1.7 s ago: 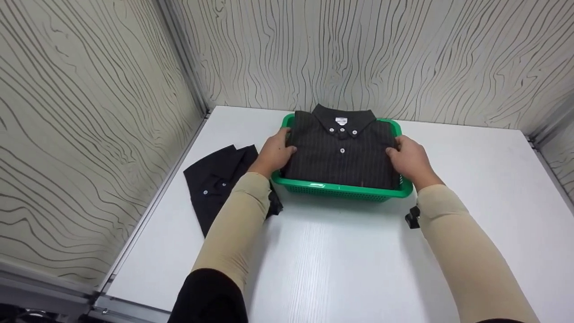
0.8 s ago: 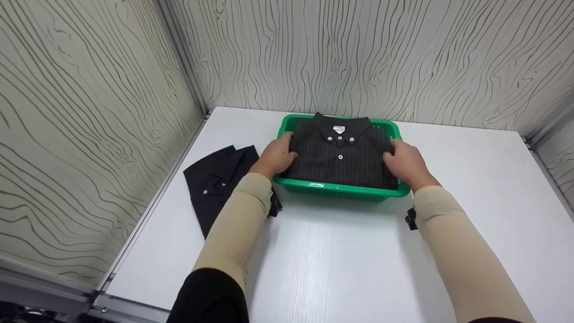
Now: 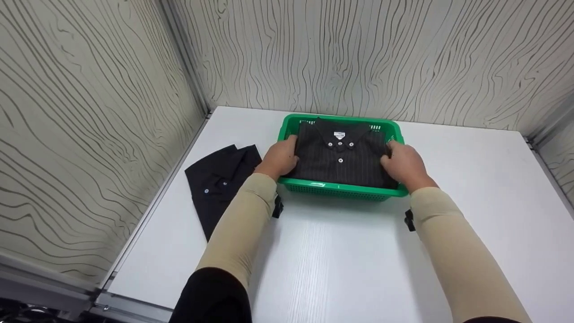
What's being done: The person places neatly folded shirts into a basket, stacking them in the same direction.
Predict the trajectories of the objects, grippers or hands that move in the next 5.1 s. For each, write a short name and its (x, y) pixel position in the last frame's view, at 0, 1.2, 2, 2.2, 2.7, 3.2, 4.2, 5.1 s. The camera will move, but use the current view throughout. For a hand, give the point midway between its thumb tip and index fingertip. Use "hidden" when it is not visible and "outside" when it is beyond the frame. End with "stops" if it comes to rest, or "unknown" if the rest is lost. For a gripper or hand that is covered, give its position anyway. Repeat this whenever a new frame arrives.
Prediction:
plain navy folded shirt: (227, 189) (227, 189) (227, 189) (227, 189) (227, 189) (227, 189) (236, 191) (238, 196)
left hand: (304, 154) (304, 157) (304, 156) (305, 157) (305, 158) (301, 156) (241, 163) (234, 172)
right hand: (393, 163) (392, 157) (389, 158) (389, 158) (380, 164) (329, 203) (288, 230) (285, 243)

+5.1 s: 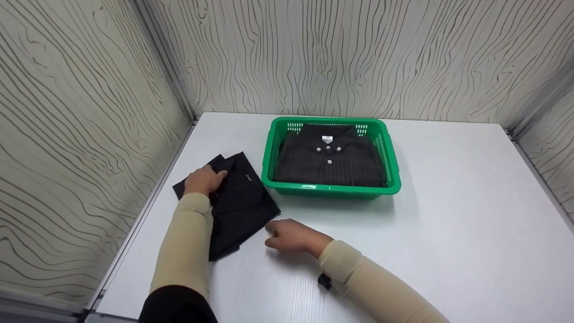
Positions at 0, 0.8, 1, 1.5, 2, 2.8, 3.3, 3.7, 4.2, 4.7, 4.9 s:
plain navy folded shirt: (229, 203) (235, 210) (234, 210) (233, 209) (234, 209) (233, 212) (230, 208) (228, 196) (235, 179) (256, 170) hidden
left hand: (224, 178) (213, 193) (213, 191) (211, 188) (212, 190) (214, 200) (210, 193) (208, 176) (211, 161) (223, 160) unknown
right hand: (279, 248) (281, 244) (274, 243) (268, 228) (268, 221) (258, 219) (254, 214) (256, 202) (269, 181) (301, 163) unknown

